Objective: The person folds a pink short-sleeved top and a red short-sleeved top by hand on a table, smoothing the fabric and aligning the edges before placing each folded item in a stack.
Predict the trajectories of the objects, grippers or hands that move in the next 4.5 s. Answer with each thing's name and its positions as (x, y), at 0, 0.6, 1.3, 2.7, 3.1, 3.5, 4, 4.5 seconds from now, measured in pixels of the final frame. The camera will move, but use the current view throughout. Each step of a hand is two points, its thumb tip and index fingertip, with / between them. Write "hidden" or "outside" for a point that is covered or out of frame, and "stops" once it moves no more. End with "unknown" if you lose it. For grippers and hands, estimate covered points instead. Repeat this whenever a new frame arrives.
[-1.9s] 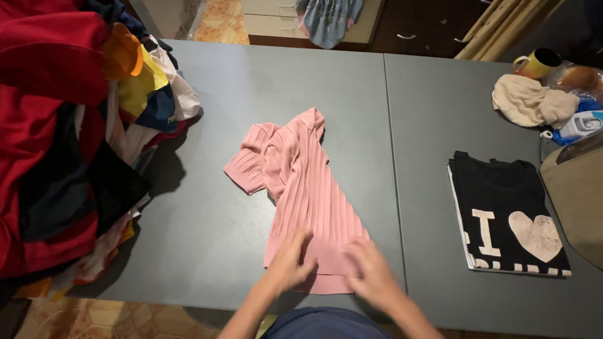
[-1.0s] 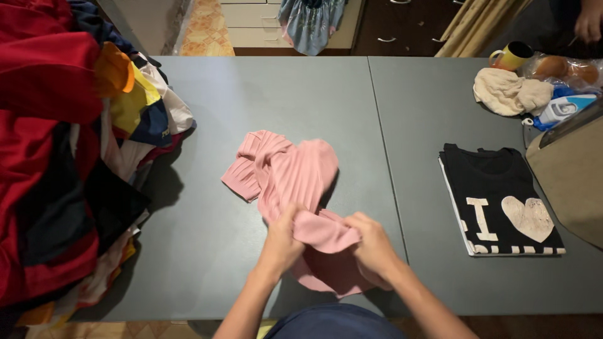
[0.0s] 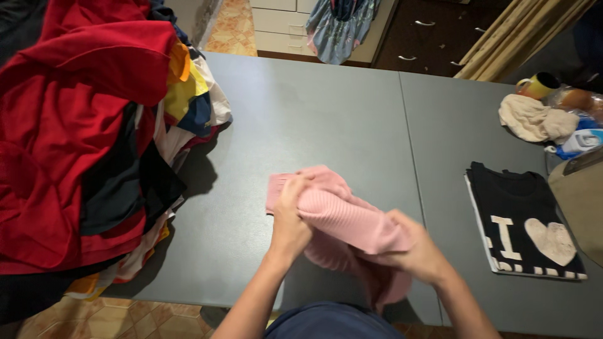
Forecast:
pink ribbed short-sleeved top: (344, 226) (334, 238) (326, 244) (318, 237) (316, 234) (320, 215) (316, 242) (321, 240)
left hand: (306, 207)/(313, 181) (320, 236)/(329, 224) (294, 220)/(322, 207) (280, 243)/(284, 245) (273, 240)/(285, 238) (185, 222)/(202, 195) (302, 230)/(311, 234) (293, 237)/(296, 250)
right hand: (374, 256)/(377, 230) (365, 231)/(349, 229) (352, 253)/(344, 246) (382, 234)/(387, 223) (324, 224)/(327, 225) (434, 167)/(402, 168) (352, 238)/(352, 247) (379, 235)/(378, 225)

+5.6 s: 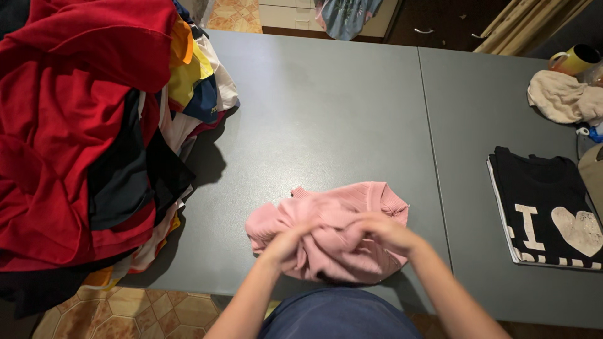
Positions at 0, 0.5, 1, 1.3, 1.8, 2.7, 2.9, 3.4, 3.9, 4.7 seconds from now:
pink ribbed short-sleeved top: (334, 232) (334, 230) (334, 233) (340, 231) (328, 216) (380, 211) (379, 209) (374, 187) (363, 187) (364, 192)
left hand: (319, 225)/(329, 233) (345, 240)/(351, 241) (329, 234)/(333, 244) (319, 239)/(319, 247) (265, 227)/(276, 215) (276, 204)/(279, 191) (316, 187)/(324, 185) (355, 131)/(350, 120) (280, 232)/(279, 206) (304, 224)/(315, 230)
right hand: (360, 230)/(352, 238) (370, 246)/(350, 212) (390, 224)/(377, 213) (386, 201)/(380, 201) (346, 220)/(348, 202) (481, 230)/(473, 215) (456, 230)/(450, 221) (368, 224)/(368, 238) (462, 212)/(457, 201) (435, 232)/(438, 225)

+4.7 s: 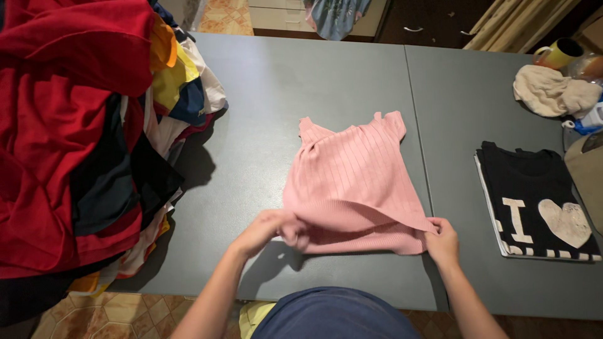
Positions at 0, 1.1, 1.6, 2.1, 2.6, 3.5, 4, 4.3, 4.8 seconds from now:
pink ribbed short-sleeved top: (352, 188) (343, 189) (345, 181) (344, 58) (315, 120) (353, 149) (349, 154) (340, 173) (337, 187)
left hand: (291, 220)/(303, 226) (217, 217)/(213, 198) (322, 157)/(313, 141) (245, 58)/(251, 45) (227, 179)/(235, 169) (250, 159)/(237, 147) (243, 195)/(240, 188) (255, 260)/(244, 259) (273, 175)/(252, 159)
right hand: (426, 227)/(428, 220) (447, 244)/(435, 245) (372, 154)/(363, 158) (450, 74)/(443, 62) (414, 162)/(403, 162) (386, 218)/(390, 199) (388, 236)/(380, 219) (416, 238)/(413, 230) (415, 200)/(429, 182)

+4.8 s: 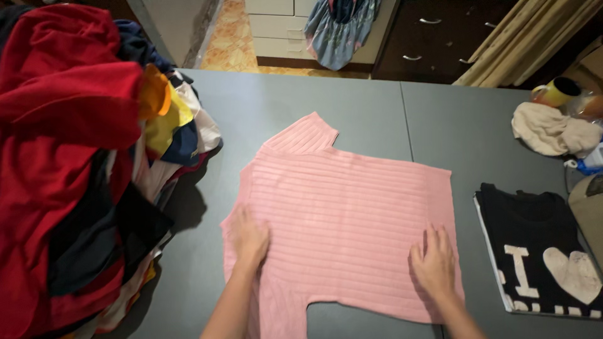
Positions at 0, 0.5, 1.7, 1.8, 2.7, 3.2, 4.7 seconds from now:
pink ribbed short-sleeved top: (337, 231) (337, 231) (337, 231) (337, 231) (335, 230) (344, 228) (339, 255)
left hand: (266, 222)/(245, 205) (293, 173)/(276, 156) (273, 246)/(253, 225) (267, 255)/(243, 233) (235, 324)/(237, 313) (244, 236)/(229, 220) (234, 283)/(223, 269)
right hand: (414, 248)/(427, 229) (403, 194)/(416, 176) (405, 267)/(425, 245) (412, 280)/(430, 257) (458, 319)/(449, 306) (471, 268)/(473, 263) (448, 299)/(461, 281)

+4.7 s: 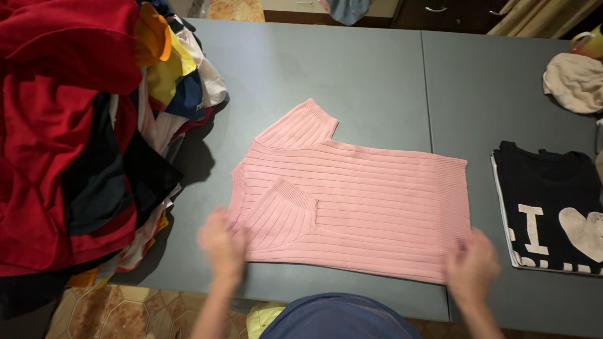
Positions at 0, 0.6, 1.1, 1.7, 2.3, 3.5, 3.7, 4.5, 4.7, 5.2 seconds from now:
pink ribbed short-sleeved top: (347, 205) (345, 206) (345, 206) (341, 206) (347, 222) (344, 221) (344, 221) (344, 221) (342, 223) (348, 218)
left hand: (244, 228)/(233, 214) (293, 237)/(283, 209) (281, 169)/(262, 149) (294, 122)/(283, 107) (268, 214)/(277, 205) (326, 185)/(316, 165) (290, 176)/(269, 156) (387, 247)/(375, 207) (388, 254)/(381, 217) (391, 215)/(371, 190)
right hand: (453, 248)/(469, 231) (412, 253)/(429, 226) (421, 183)/(437, 164) (450, 163)/(457, 160) (473, 206)/(474, 207) (347, 180)/(356, 157) (405, 185)/(427, 160) (480, 200)/(474, 209) (476, 221)/(476, 231) (483, 198)/(471, 197)

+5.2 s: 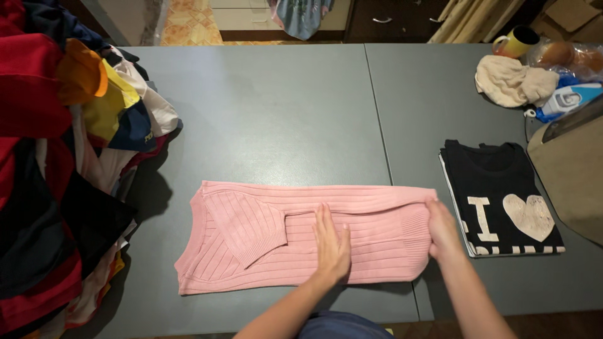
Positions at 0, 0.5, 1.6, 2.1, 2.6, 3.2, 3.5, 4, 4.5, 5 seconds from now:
pink ribbed short-sleeved top: (306, 236) (320, 229) (305, 233) (305, 233) (305, 233) (305, 233) (305, 233) (311, 223) (333, 213) (319, 181)
left hand: (348, 227)/(327, 205) (329, 203)/(354, 198) (262, 242)/(244, 214) (287, 230)/(269, 208) (298, 206)/(278, 181) (298, 207)/(283, 182) (296, 206)/(281, 181) (350, 196)/(346, 185) (339, 161)/(339, 151) (263, 244)/(269, 236)
right hand: (429, 199)/(420, 199) (366, 171)/(360, 174) (323, 249)/(332, 218) (329, 240)/(337, 212) (351, 189)/(360, 186) (310, 213)/(312, 185) (346, 205)/(365, 183) (355, 256)/(377, 229) (385, 222)/(386, 211) (372, 250)/(371, 243)

